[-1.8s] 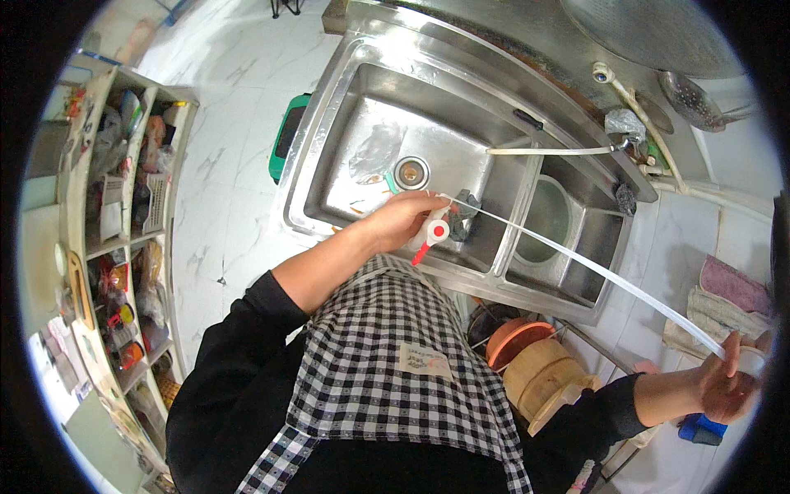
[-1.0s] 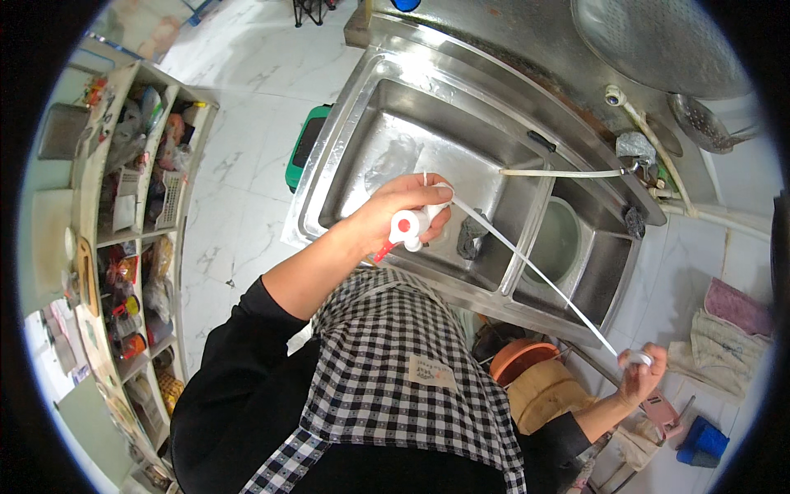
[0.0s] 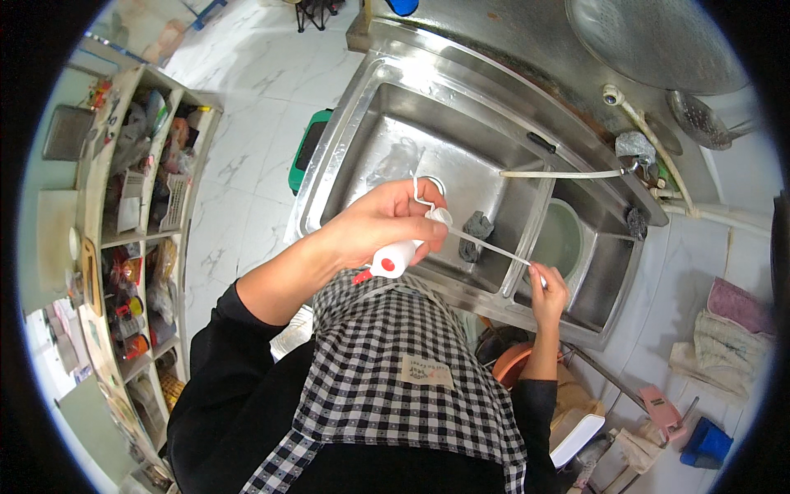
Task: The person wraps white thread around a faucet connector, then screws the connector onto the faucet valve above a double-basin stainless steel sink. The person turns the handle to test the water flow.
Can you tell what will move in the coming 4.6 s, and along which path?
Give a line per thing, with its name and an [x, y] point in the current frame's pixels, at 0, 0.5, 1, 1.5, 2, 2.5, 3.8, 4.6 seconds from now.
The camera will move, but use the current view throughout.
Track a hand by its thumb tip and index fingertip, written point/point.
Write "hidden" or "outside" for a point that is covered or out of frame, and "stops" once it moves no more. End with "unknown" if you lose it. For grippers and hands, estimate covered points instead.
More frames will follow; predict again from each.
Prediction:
white plastic faucet with red handle: [400, 251] [421, 311] [433, 366] [439, 361] [444, 242] [414, 215] [447, 356] [473, 315]
roll of white thread seal tape: [541, 278] [502, 237] [456, 194] [519, 242] [654, 379] [619, 334] [472, 145] [630, 188]
left hand: [439, 231]/[446, 213] [443, 296]/[458, 274] [451, 352]/[454, 339] [461, 340]/[467, 335] [447, 207]/[460, 211] [439, 179]/[449, 190] [491, 338]/[485, 348] [495, 293]/[489, 288]
right hand: [532, 269]/[534, 265] [463, 235]/[466, 233] [442, 189]/[445, 185] [533, 96]/[529, 77] [612, 374]/[624, 363] [588, 323]/[601, 320] [443, 156]/[445, 141] [601, 246]/[585, 188]

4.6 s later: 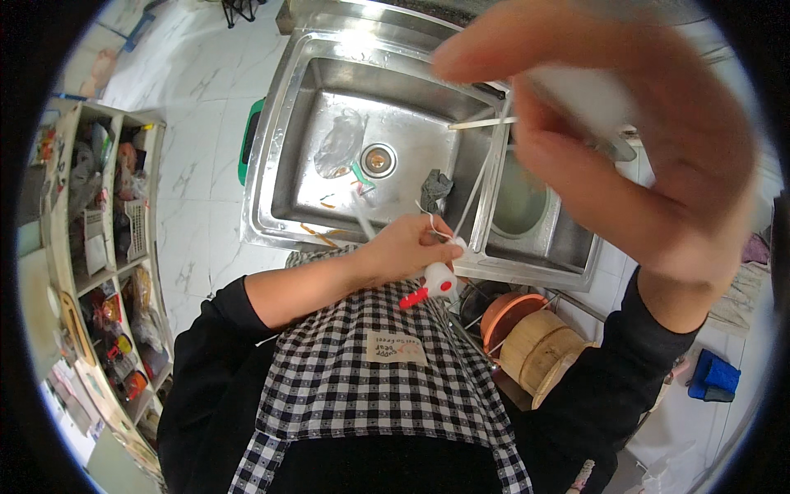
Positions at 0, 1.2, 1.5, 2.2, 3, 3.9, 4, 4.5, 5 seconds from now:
white plastic faucet with red handle: [441, 279] [353, 171] [332, 179] [360, 201] [387, 211] [376, 258] [380, 269] [420, 349] [444, 281]
roll of white thread seal tape: [586, 99] hidden hidden [612, 266] [585, 268] [501, 185] [489, 175] [430, 131] [517, 179]
left hand: [460, 252]/[453, 247] [355, 136]/[359, 141] [339, 143]/[345, 139] [368, 163]/[361, 136] [403, 171]/[403, 150] [425, 218]/[430, 216] [430, 233]/[434, 230] [463, 332]/[473, 327] [468, 252]/[468, 256]
right hand: [560, 180]/[521, 106] [581, 196]/[576, 184] [585, 207]/[585, 211] [627, 272]/[620, 276] [588, 268]/[588, 273] [529, 205]/[529, 208] [509, 185]/[510, 187] [410, 127]/[416, 124] [586, 10]/outside

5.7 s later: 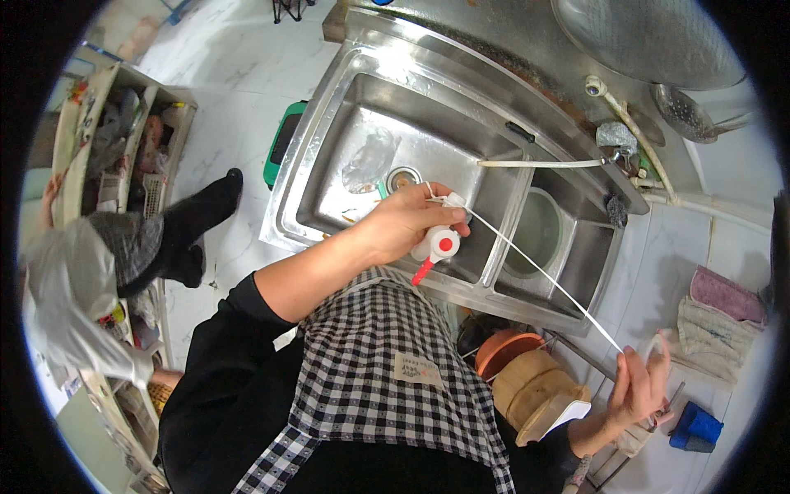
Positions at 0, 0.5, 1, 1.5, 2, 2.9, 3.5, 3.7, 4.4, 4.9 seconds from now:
white plastic faucet with red handle: [441, 240] [398, 221] [386, 221] [404, 264] [430, 335] [433, 266] [420, 306] [429, 342] [452, 310] [441, 288]
roll of white thread seal tape: [654, 353] [600, 304] [572, 323] hidden hidden [605, 324] [582, 274] [574, 260] [532, 194] [574, 304]
left hand: [459, 211]/[459, 203] [424, 186]/[430, 198] [421, 193]/[424, 192] [444, 233]/[457, 227] [473, 316]/[475, 313] [451, 232]/[455, 235] [466, 281]/[465, 282] [474, 315]/[470, 316] [481, 280]/[479, 285] [469, 259]/[475, 253]
right hand: [618, 355]/[630, 349] [578, 306]/[586, 301] [560, 318]/[562, 318] [495, 256]/[492, 260] [453, 185]/[453, 187] [584, 353]/[592, 337] [491, 266]/[489, 264] [449, 242]/[448, 243] [512, 234]/[518, 220] [554, 321]/[562, 316]

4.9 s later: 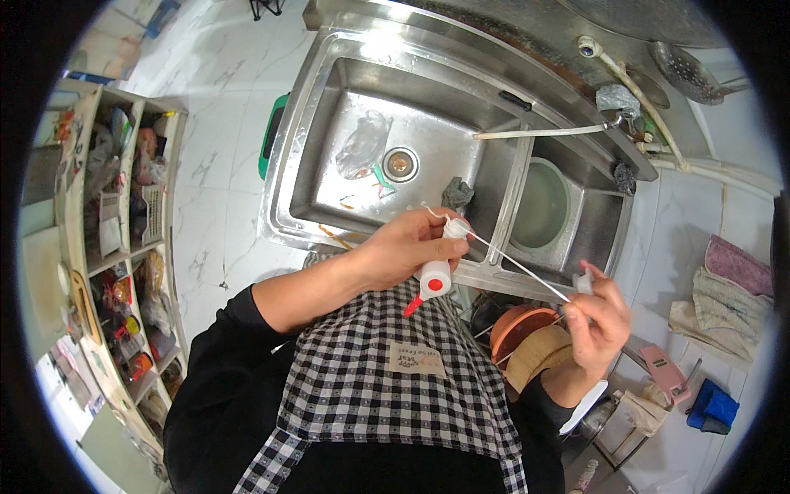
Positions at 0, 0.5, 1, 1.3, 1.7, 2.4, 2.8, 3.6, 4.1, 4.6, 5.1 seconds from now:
white plastic faucet with red handle: [437, 274] [424, 276] [435, 325] [443, 293] [429, 288] [419, 300] [427, 320] [443, 287] [406, 209] [410, 249] [435, 312]
roll of white thread seal tape: [583, 284] [511, 272] [506, 258] [500, 240] [514, 270] hidden hidden [525, 218] [554, 266] [516, 261] [498, 153]
left hand: [464, 240]/[471, 233] [459, 245]/[462, 236] [472, 297]/[473, 301] [466, 261]/[474, 263] [463, 264]/[469, 258] [437, 281]/[447, 257] [448, 308]/[444, 311] [460, 264]/[455, 268] [417, 176]/[426, 183] [439, 214]/[454, 216] [474, 293]/[477, 299]
right hand: [562, 303]/[569, 298] [488, 268]/[489, 267] [419, 228]/[417, 223] [483, 282]/[490, 271] [502, 288]/[505, 283] [446, 258]/[441, 265] [443, 268]/[439, 265] [551, 232]/[538, 212] [554, 269]/[554, 243] [497, 254]/[495, 249] [471, 185]/[471, 169]

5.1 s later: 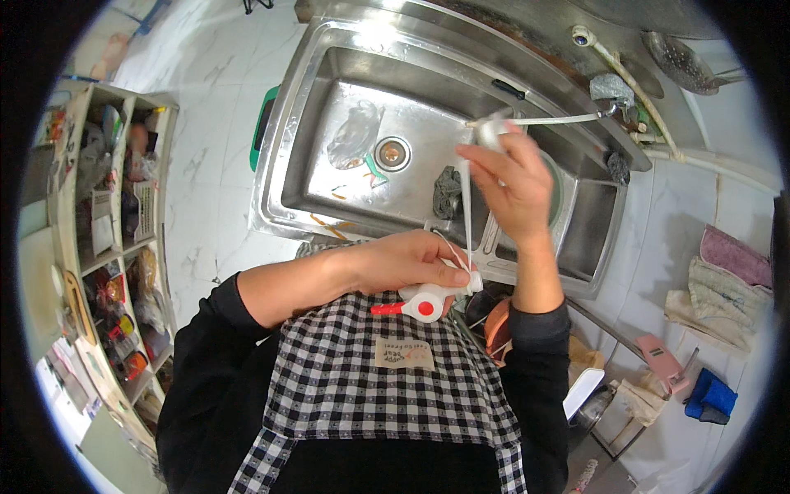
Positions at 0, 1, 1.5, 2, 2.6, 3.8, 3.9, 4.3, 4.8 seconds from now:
white plastic faucet with red handle: [430, 299] [438, 220] [394, 192] [396, 218] [433, 321] [421, 197] [410, 195] [392, 189] [392, 216]
roll of white thread seal tape: [491, 136] [656, 293] [580, 292] hidden hidden [645, 322] [625, 302] [564, 261] [501, 219]
left hand: [469, 278]/[472, 285] [446, 192]/[447, 193] [415, 161]/[429, 168] [432, 191]/[440, 207] [477, 309]/[472, 315] [434, 166]/[450, 174] [431, 160]/[447, 178] [416, 152]/[441, 172] [424, 180]/[433, 204]
right hand: [464, 169]/[464, 152] [675, 333]/[676, 326] [571, 291]/[572, 281] [506, 245]/[500, 246] [493, 106]/[488, 101] [588, 308]/[608, 299] [574, 297]/[593, 286] [550, 274]/[556, 257] [480, 226]/[477, 220]

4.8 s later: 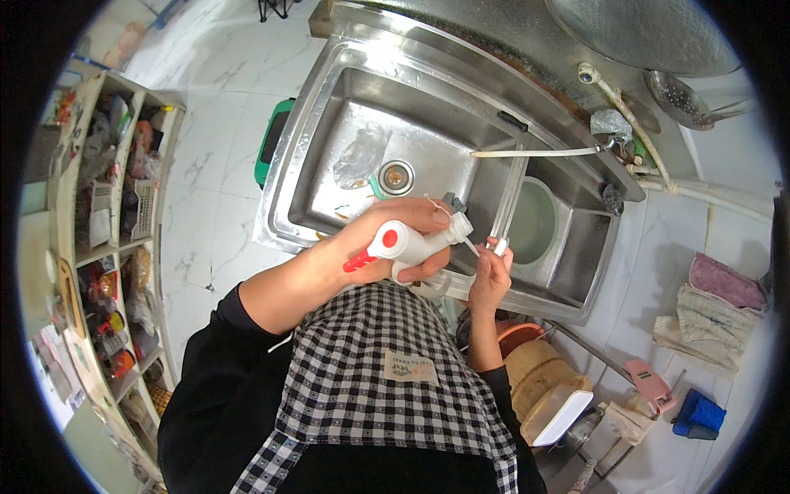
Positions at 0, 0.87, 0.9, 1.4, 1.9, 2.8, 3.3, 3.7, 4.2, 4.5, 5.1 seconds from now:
white plastic faucet with red handle: [407, 243] [419, 294] [421, 302] [446, 340] [424, 243] [385, 299] [334, 199] [406, 228] [420, 253] [407, 245] [416, 230]
roll of white thread seal tape: [500, 247] [493, 221] [491, 212] [564, 115] [610, 295] [470, 254] [523, 336] hidden hidden hidden hidden
left hand: [440, 212]/[445, 234] [461, 273]/[461, 285] [466, 287]/[462, 297] [482, 324]/[478, 322] [446, 208]/[454, 231] [417, 283]/[414, 285] [371, 145]/[353, 155] [442, 192]/[430, 198] [448, 218]/[442, 226] [434, 208]/[435, 217] [401, 163]/[463, 165]
right hand: [480, 254]/[477, 248] [470, 232]/[471, 231] [464, 223]/[465, 222] [502, 154]/[510, 142] [540, 325]/[561, 308] [460, 270]/[468, 275] [519, 336]/[514, 339] [561, 416]/[563, 419] [567, 419]/[568, 425] [593, 412]/[592, 422] [393, 236]/[402, 203]

